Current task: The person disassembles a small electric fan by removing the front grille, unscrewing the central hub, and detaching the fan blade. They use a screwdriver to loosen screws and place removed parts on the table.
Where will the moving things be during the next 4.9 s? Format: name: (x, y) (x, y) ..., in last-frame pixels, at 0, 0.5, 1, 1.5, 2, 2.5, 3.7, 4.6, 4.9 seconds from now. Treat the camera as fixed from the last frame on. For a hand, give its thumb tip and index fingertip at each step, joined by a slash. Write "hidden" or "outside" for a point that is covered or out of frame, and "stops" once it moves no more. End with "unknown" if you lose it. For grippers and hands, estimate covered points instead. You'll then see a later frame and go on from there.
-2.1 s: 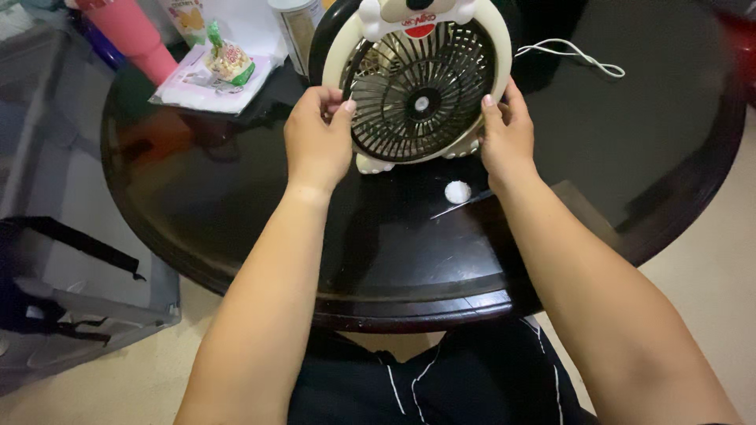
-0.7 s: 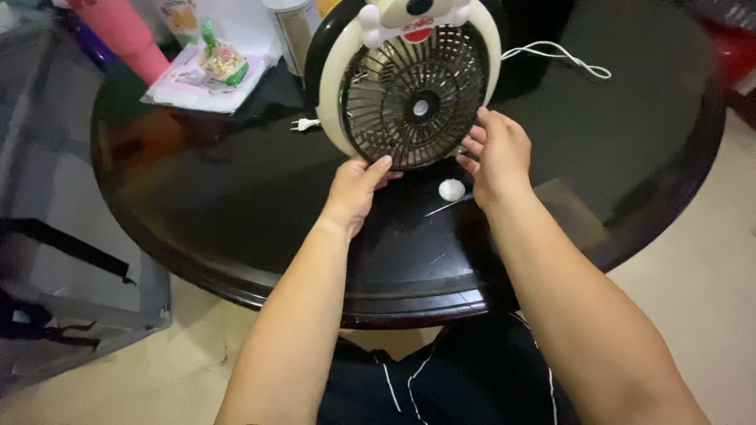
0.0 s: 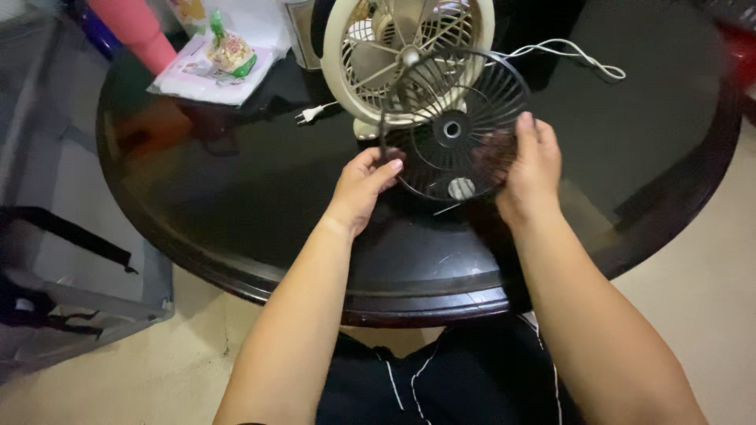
cream and black desk fan: (404, 53) (404, 53) (404, 53) (401, 56) (400, 63) (397, 98) (401, 90) (396, 90) (402, 94)
round black fan grille: (452, 126) (605, 94) (587, 153) (585, 137) (593, 134) stops
blue-handled screwdriver: (458, 205) (458, 205) (458, 205) (458, 205) (458, 205) (458, 205) (478, 200) (508, 170) (485, 169)
left hand: (396, 163)/(399, 154) (386, 164)/(391, 155) (380, 161)/(384, 150) (354, 102)/(305, 64) (361, 126)/(325, 93) (359, 177)/(314, 145) (378, 180)/(332, 145) (387, 185)/(343, 160) (379, 181)/(343, 156)
right hand: (527, 116)/(512, 118) (628, 112)/(647, 102) (649, 144)/(673, 137) (605, 163)/(621, 148) (618, 161)/(630, 147) (626, 167)/(634, 154) (494, 208)/(488, 196) (516, 180)/(516, 173) (499, 176)/(496, 173)

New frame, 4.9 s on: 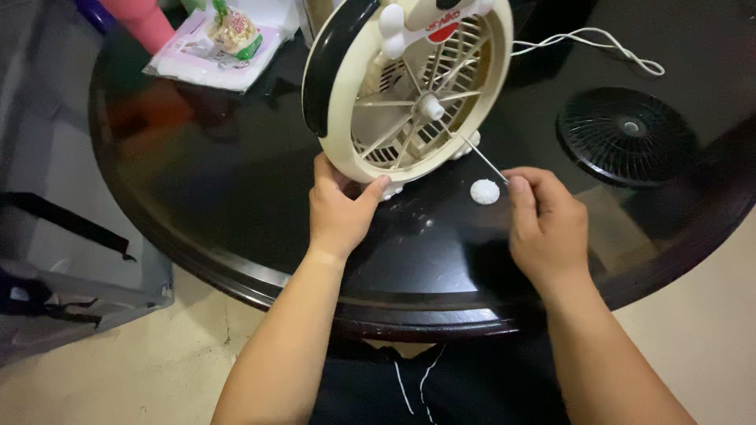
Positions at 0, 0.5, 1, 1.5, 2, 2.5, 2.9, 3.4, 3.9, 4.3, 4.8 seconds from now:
blue-handled screwdriver: (502, 177) (463, 158) (459, 156) (459, 152) (464, 150) (463, 151) stops
right hand: (515, 180)/(511, 175) (464, 161)/(466, 153) (457, 161)/(461, 155) (458, 165)/(462, 149) (461, 156)/(469, 145) (460, 157)/(466, 147) (456, 160)/(463, 148) (456, 159)/(463, 146) (456, 159)/(463, 146) (454, 163)/(460, 146) (455, 154)/(462, 149)

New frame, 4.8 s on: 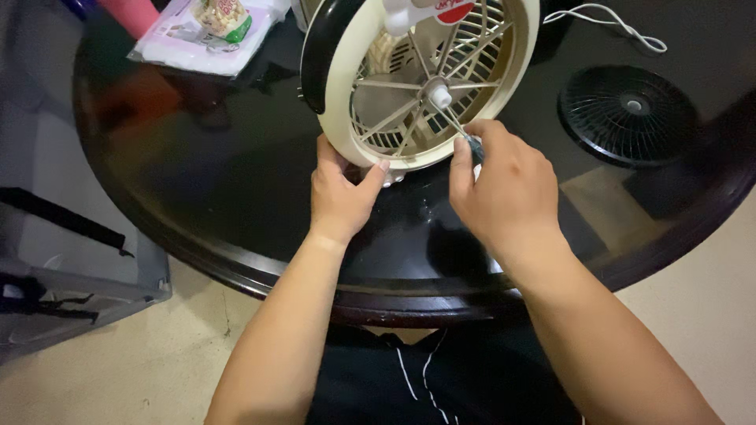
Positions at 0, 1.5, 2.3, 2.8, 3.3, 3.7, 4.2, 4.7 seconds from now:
right hand: (459, 140)/(466, 134) (459, 135)/(473, 124) (470, 130)/(489, 117) (476, 133)/(493, 117) (471, 133)/(487, 116) (469, 131)/(489, 118) (469, 137)/(490, 123) (469, 143)/(493, 123)

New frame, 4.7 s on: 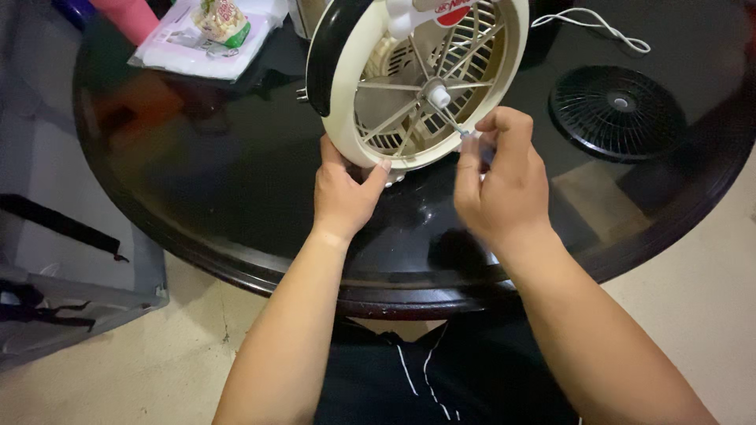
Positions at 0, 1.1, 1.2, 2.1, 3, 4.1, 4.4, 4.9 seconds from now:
cream and black desk fan: (419, 74) (414, 69) (414, 69) (419, 73) (421, 67) (422, 54) stops
blue-handled screwdriver: (463, 132) (470, 142) (472, 143) (506, 178) (498, 188) (456, 196) stops
left hand: (386, 163)/(350, 132) (413, 169)/(403, 139) (416, 140)/(406, 109) (417, 112)/(412, 106) (410, 106)/(403, 104) (412, 94)/(403, 87) stops
right hand: (466, 140)/(489, 121) (469, 142)/(485, 126) (473, 142)/(490, 125) (516, 176)/(533, 166) (507, 185)/(520, 176) (464, 200)/(469, 191) stops

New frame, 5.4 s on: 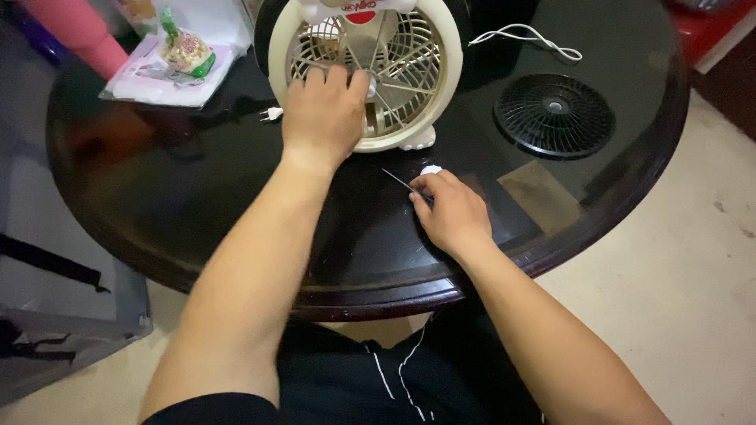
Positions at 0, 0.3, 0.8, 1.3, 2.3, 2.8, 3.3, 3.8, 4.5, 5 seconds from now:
blue-handled screwdriver: (411, 189) (412, 187) (415, 187) (412, 186) (413, 187) (414, 187) (413, 188) (414, 189) (443, 166) (436, 151)
left hand: (355, 95)/(357, 86) (357, 94)/(358, 88) (354, 96)/(358, 88) (353, 93)/(357, 85) (360, 88)/(358, 80) (363, 90)/(359, 80) (363, 88)/(357, 85) (364, 92)/(358, 82) (374, 164)/(371, 149) (351, 114)/(344, 110)
right hand: (414, 198)/(416, 186) (414, 196)/(416, 185) (416, 195)/(418, 186) (414, 193)/(418, 186) (415, 194)/(417, 187) (415, 194)/(419, 186) (417, 195)/(419, 187) (417, 196)/(419, 188) (451, 173)/(449, 166) (437, 162)/(430, 158)

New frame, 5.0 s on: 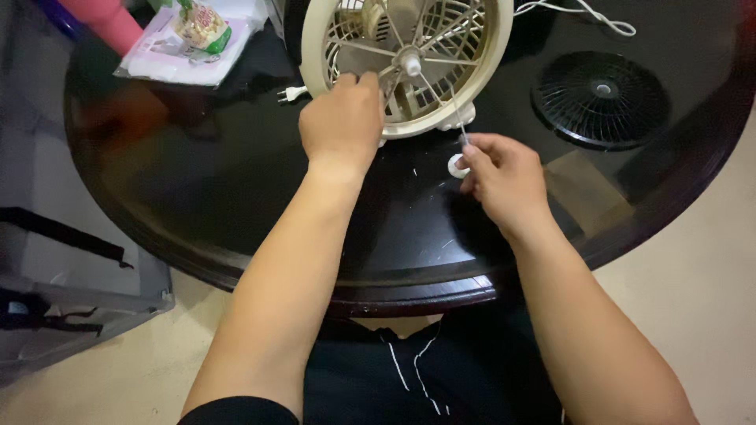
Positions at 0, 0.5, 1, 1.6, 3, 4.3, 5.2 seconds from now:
blue-handled screwdriver: (465, 138) (448, 110) (444, 104) (435, 89) stops
right hand: (466, 150)/(458, 145) (445, 119)/(446, 113) (444, 113)/(444, 111) (438, 97)/(443, 93) (438, 95)/(456, 109) (442, 88)/(450, 111) (439, 86)/(449, 107)

